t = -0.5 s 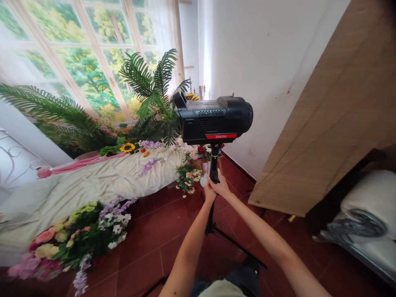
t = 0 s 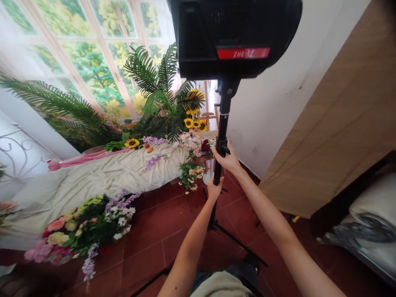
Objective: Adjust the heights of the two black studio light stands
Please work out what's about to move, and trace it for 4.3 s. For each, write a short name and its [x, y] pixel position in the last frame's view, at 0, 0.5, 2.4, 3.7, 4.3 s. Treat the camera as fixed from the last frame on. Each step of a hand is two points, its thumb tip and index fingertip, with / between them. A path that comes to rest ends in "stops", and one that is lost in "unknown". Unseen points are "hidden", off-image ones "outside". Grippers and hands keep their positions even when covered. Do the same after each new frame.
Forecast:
right hand: [213, 150]/[217, 146] [213, 148]/[218, 144] [227, 194]/[226, 189] [227, 192]/[227, 188] [224, 193]/[226, 191]

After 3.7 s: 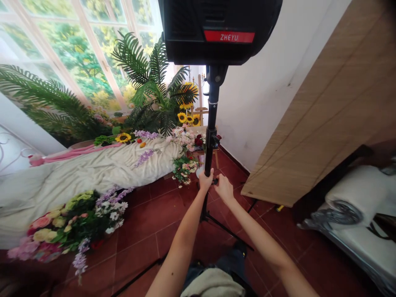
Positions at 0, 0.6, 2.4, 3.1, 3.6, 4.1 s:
left hand: [213, 170]/[211, 176] [213, 170]/[211, 176] outside outside unknown

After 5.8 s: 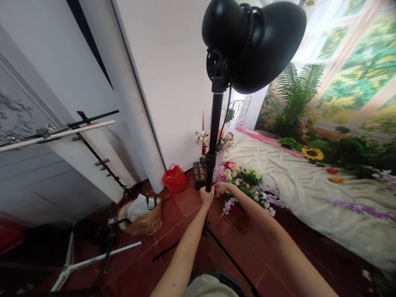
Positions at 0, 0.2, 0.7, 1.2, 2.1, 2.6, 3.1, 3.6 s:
black light stand with dome reflector lamp: [211, 160] [211, 159] [211, 161] [210, 161] [211, 161] [211, 161] [213, 148] [210, 175]
left hand: [213, 186]/[213, 191] [212, 187]/[213, 191] [213, 187]/[213, 191] [213, 186]/[213, 191] [213, 186]/[213, 191] [213, 187]/[213, 191] [214, 197]/[211, 193] [212, 202]/[209, 196]
right hand: [216, 198]/[215, 194] [214, 198]/[212, 193] [216, 194]/[213, 192] [214, 193]/[210, 188] [218, 197]/[216, 194] [204, 176]/[209, 167] [205, 161]/[210, 156] [205, 186]/[209, 181]

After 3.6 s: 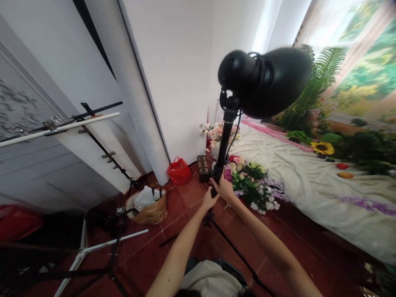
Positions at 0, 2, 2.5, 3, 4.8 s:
black light stand with dome reflector lamp: [219, 169] [216, 175] [216, 175] [215, 175] [212, 177]
right hand: [213, 180]/[217, 175] [214, 180]/[217, 186] unknown

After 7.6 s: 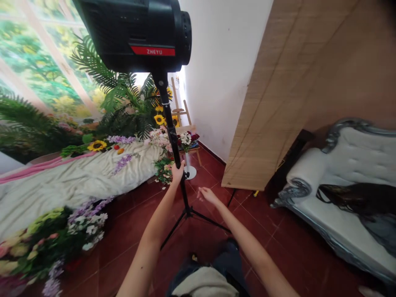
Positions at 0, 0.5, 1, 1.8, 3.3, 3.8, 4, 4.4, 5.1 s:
black light stand with ZHEYU studio light: [172, 134] [172, 137] [171, 138] [171, 135] [171, 137] [168, 130] [169, 134] [173, 153] [173, 153]
left hand: [184, 161]/[183, 166] [183, 162]/[182, 166] [182, 163]/[181, 166] [180, 163]/[181, 167] [181, 164]/[181, 168] [183, 167]/[181, 168] [184, 170]/[181, 170] stops
right hand: [198, 187]/[199, 193] [186, 171]/[185, 174] [185, 171]/[186, 180] [183, 177]/[183, 178] [167, 151]/[174, 141] [165, 142]/[169, 141] [166, 145]/[170, 145] [172, 168]/[175, 165] [181, 175]/[182, 170]

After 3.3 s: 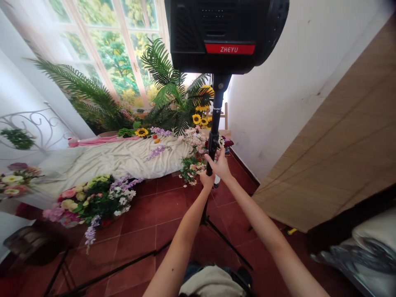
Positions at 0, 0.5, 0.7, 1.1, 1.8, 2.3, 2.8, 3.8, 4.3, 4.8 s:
black light stand with ZHEYU studio light: [213, 142] [214, 135] [214, 138] [212, 159] stops
left hand: [214, 171]/[213, 175] [216, 175]/[213, 175] stops
right hand: [206, 156]/[214, 146] [206, 145]/[209, 145] [206, 149]/[209, 149] [204, 173]/[208, 171] [212, 183]/[214, 178] [214, 198]/[213, 197] [215, 189]/[216, 183] [218, 184]/[217, 192] [215, 182]/[215, 187] [217, 184]/[216, 189]

